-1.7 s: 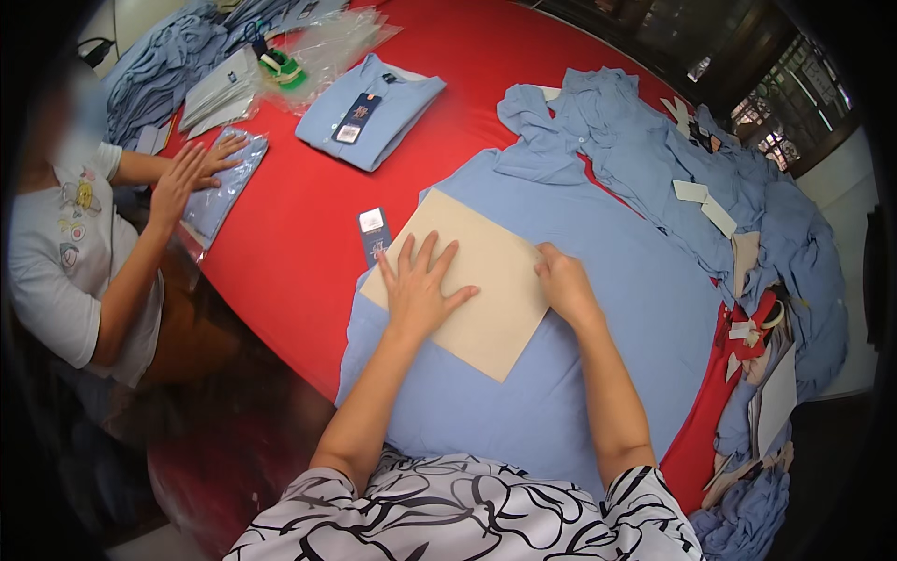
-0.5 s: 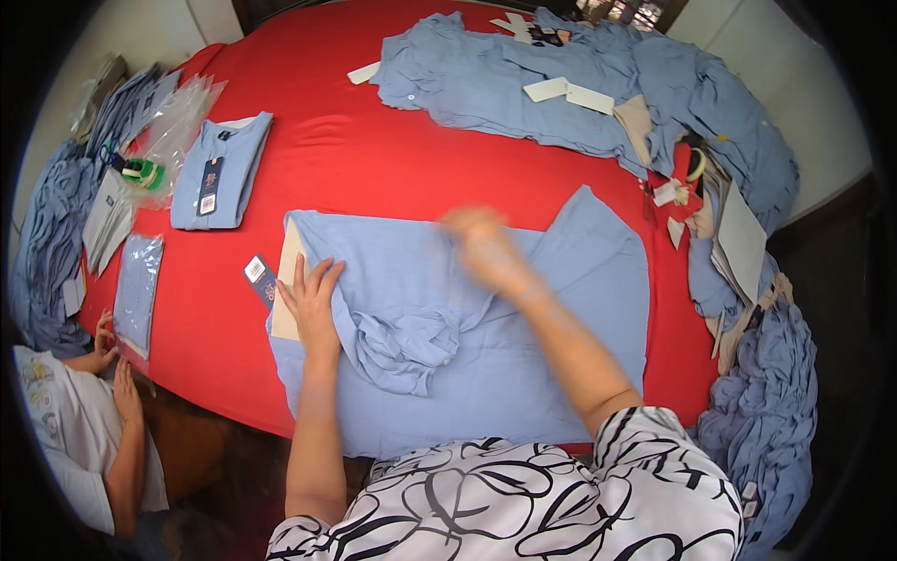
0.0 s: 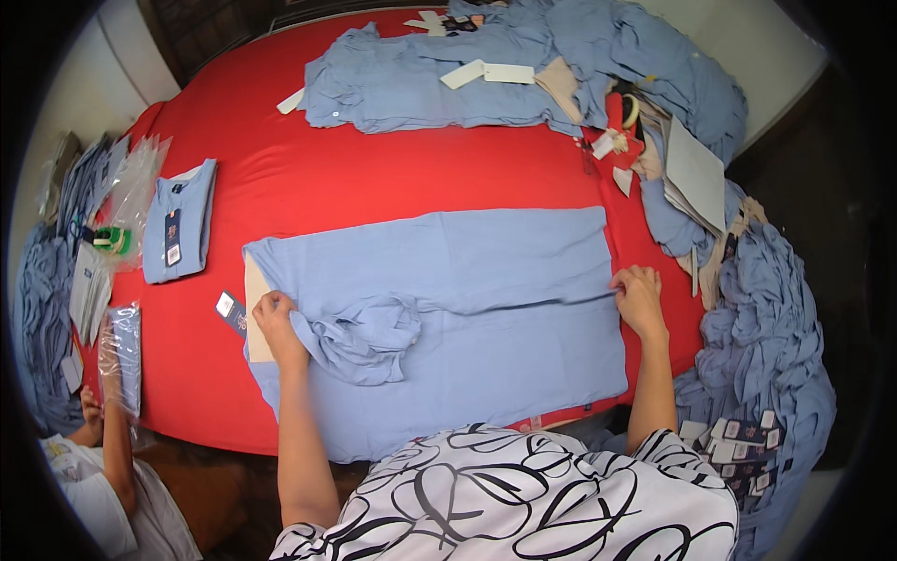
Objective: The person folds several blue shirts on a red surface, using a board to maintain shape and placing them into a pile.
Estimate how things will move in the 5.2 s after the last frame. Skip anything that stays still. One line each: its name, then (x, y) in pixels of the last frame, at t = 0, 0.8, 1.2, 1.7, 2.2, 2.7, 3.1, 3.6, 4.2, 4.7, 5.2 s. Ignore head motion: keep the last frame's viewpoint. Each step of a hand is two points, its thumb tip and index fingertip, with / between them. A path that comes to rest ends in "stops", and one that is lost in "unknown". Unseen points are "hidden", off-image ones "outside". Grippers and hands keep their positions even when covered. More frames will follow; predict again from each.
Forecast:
light blue shirt with hang tag: (448, 316) (424, 326) (418, 322) (408, 313) (432, 282) (410, 281) (384, 283) (394, 280) (426, 279) (390, 281) (379, 283)
left hand: (297, 312)/(294, 312) (294, 324)/(289, 306) (317, 328)/(294, 296) (268, 299)/(287, 300) (289, 302)/(276, 291) (276, 299)/(265, 293) (280, 306)/(270, 298) (275, 300)/(268, 293) (273, 305)/(270, 292) stops
right hand: (622, 290)/(619, 286) (408, 358)/(402, 337) (496, 250)/(501, 235) (312, 326)/(314, 323) (580, 366)/(585, 351) (596, 207)/(607, 204) (365, 157)/(336, 151) (471, 182)/(448, 164) (590, 255)/(611, 249) (470, 258)/(485, 230) (413, 305)/(413, 296)

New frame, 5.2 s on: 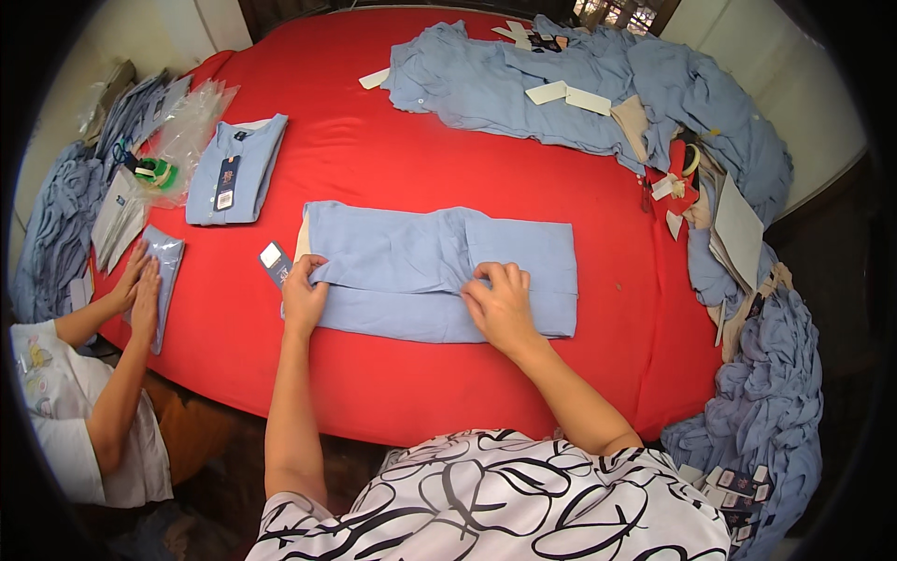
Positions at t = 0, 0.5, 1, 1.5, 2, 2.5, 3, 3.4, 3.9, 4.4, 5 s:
light blue shirt with hang tag: (437, 273) (437, 275) (436, 277) (435, 276) (441, 271) (433, 273) (370, 263) (367, 263) (404, 270) (422, 270) (425, 281)
beige cardboard folding sheet: (303, 238) (303, 238) (303, 238) (303, 238) (303, 238) (299, 242) (293, 236) (287, 244) (373, 347) (407, 349) (409, 360)
left hand: (322, 278)/(321, 265) (319, 281)/(319, 264) (316, 284)/(318, 263) (316, 282)/(316, 263) (321, 280)/(323, 261) (319, 290)/(319, 265) (307, 256)/(298, 242) (316, 267)/(297, 259) (352, 316)/(333, 302) (363, 319)/(345, 308) (365, 333)/(355, 338)
right hand: (467, 301)/(470, 292) (475, 336)/(477, 331) (549, 283)/(571, 259) (498, 274)/(507, 246) (488, 268)/(498, 246) (561, 263)/(566, 251) (383, 284)/(402, 249) (457, 226)/(463, 205) (416, 265)/(429, 229) (479, 338)/(482, 327) (468, 351)/(483, 356)

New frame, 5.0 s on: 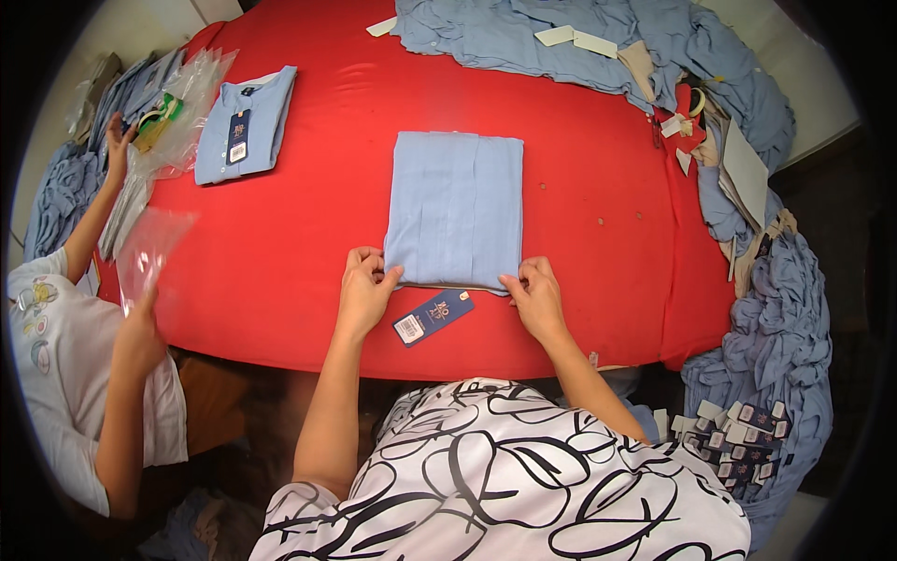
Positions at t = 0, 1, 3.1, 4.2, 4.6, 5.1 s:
light blue shirt with hang tag: (455, 210) (451, 218) (407, 246) (241, 150) (239, 132) (239, 132)
beige cardboard folding sheet: (448, 286) hidden (392, 165) hidden hidden hidden
light blue shirt with two hang tags: (519, 35) (519, 35) (519, 35) (519, 35) (532, 31) (468, 230)
left hand: (398, 267)/(387, 274) (386, 319)/(399, 289) (383, 205)/(373, 206) (214, 103)/(218, 93) (355, 66)/(352, 64) (392, 165)/(393, 157)
right hand: (501, 279)/(516, 284) (522, 228)/(522, 214) (458, 175)/(459, 173) (323, 50)/(323, 42) (516, 59)/(523, 60) (502, 172)/(508, 153)

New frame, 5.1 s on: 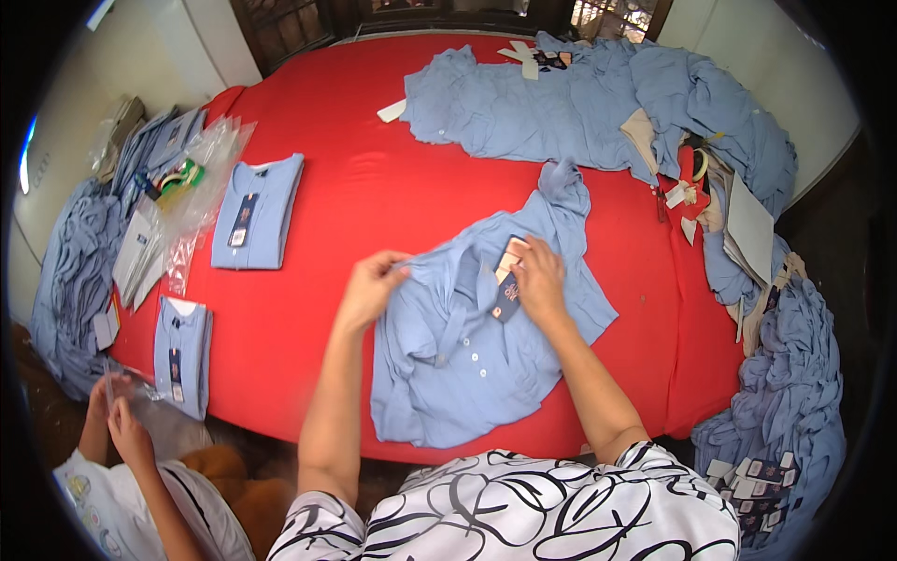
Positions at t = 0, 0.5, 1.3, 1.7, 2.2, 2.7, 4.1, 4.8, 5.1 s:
light blue shirt with two hang tags: (476, 330) (474, 375) (418, 380) (482, 508) (511, 286) (524, 205) (512, 307) (515, 271) (513, 277)
left hand: (404, 269)/(406, 259) (301, 467)/(293, 459) (261, 437)/(248, 431) (122, 458)/(109, 426) (341, 92)/(315, 44) (428, 369)/(395, 355) (345, 356)/(327, 337) (363, 247)/(351, 220) (396, 323)/(385, 283)
right hand: (510, 269)/(515, 249) (581, 330)/(582, 319) (743, 112)/(743, 70) unknown

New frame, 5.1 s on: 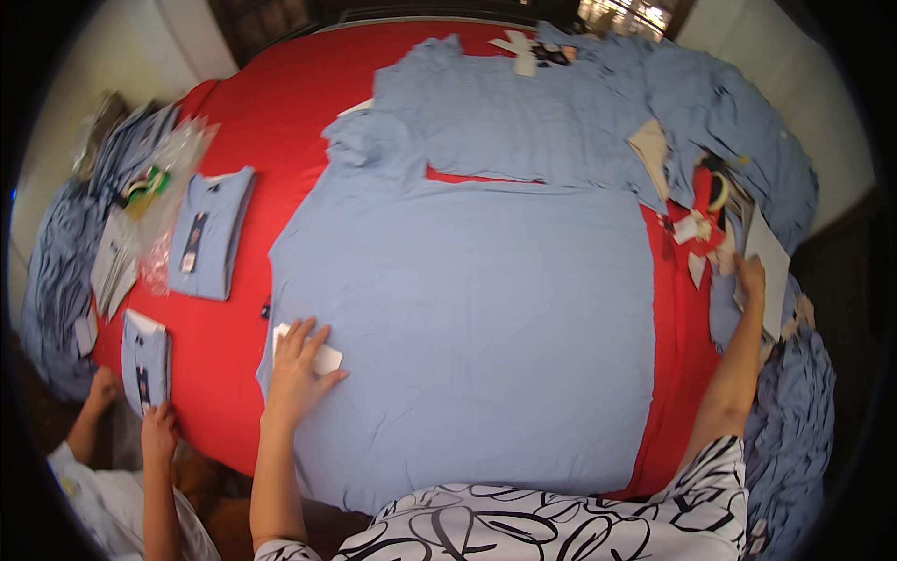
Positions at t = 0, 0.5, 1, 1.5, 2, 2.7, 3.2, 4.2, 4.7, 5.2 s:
light blue shirt with two hang tags: (469, 330) (434, 350) (424, 390) (424, 368) (424, 360) (433, 360) (433, 360) (431, 343) (429, 375) (448, 378)
beige cardboard folding sheet: (765, 269) (772, 227) (398, 277) (342, 324) (334, 328) (331, 329) (336, 327) (268, 315) stops
left hand: (338, 375)/(323, 332) (185, 361)/(161, 342) (240, 351)/(224, 335) (264, 380)/(256, 378) (258, 367)/(260, 374) (332, 332)/(302, 308) (344, 333)/(306, 305) (345, 336)/(309, 302) (304, 336)/(276, 308) (302, 338)/(304, 329)
right hand: (734, 252)/(755, 253) (788, 224)/(788, 220) (526, 236)/(514, 220) (388, 264)/(385, 252) (378, 262)/(375, 250) (373, 269)/(369, 255) (378, 259)/(371, 244) (373, 164)/(377, 157) (311, 304)/(301, 269) (531, 238)/(507, 213)

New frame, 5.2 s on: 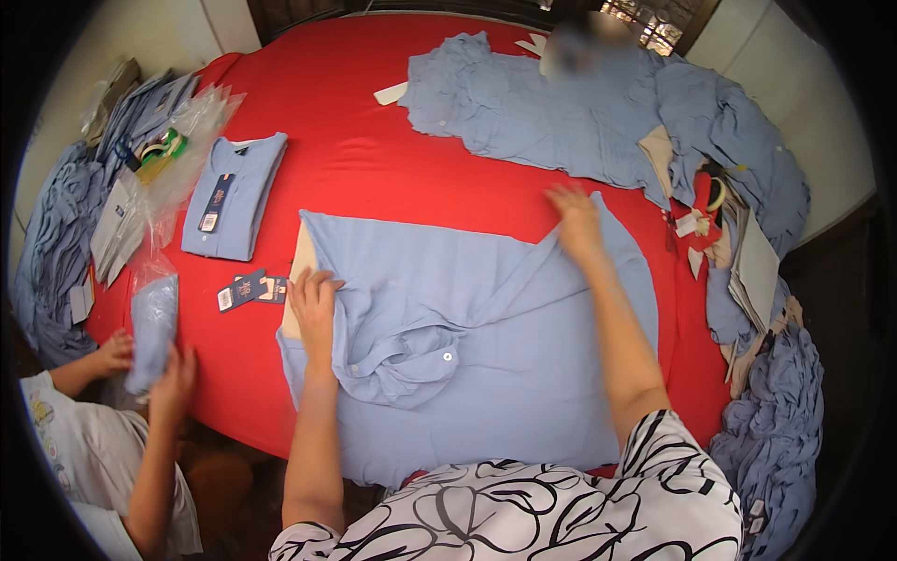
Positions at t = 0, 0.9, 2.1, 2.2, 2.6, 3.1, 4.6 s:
light blue shirt with two hang tags: (476, 344) (483, 348) (460, 362) (464, 362) (458, 335) (491, 300) (467, 293)
left hand: (335, 296)/(338, 287) (329, 313)/(341, 294) (364, 322)/(341, 284) (361, 323)/(341, 288) (319, 259)/(337, 284) (332, 282)/(324, 271) (329, 267)/(309, 270)
right hand: (559, 221)/(540, 196) (622, 284)/(642, 265) (477, 379)/(475, 361) (401, 458)/(394, 441) (386, 303)/(393, 294) (589, 410)/(597, 400) (634, 310)/(649, 290)

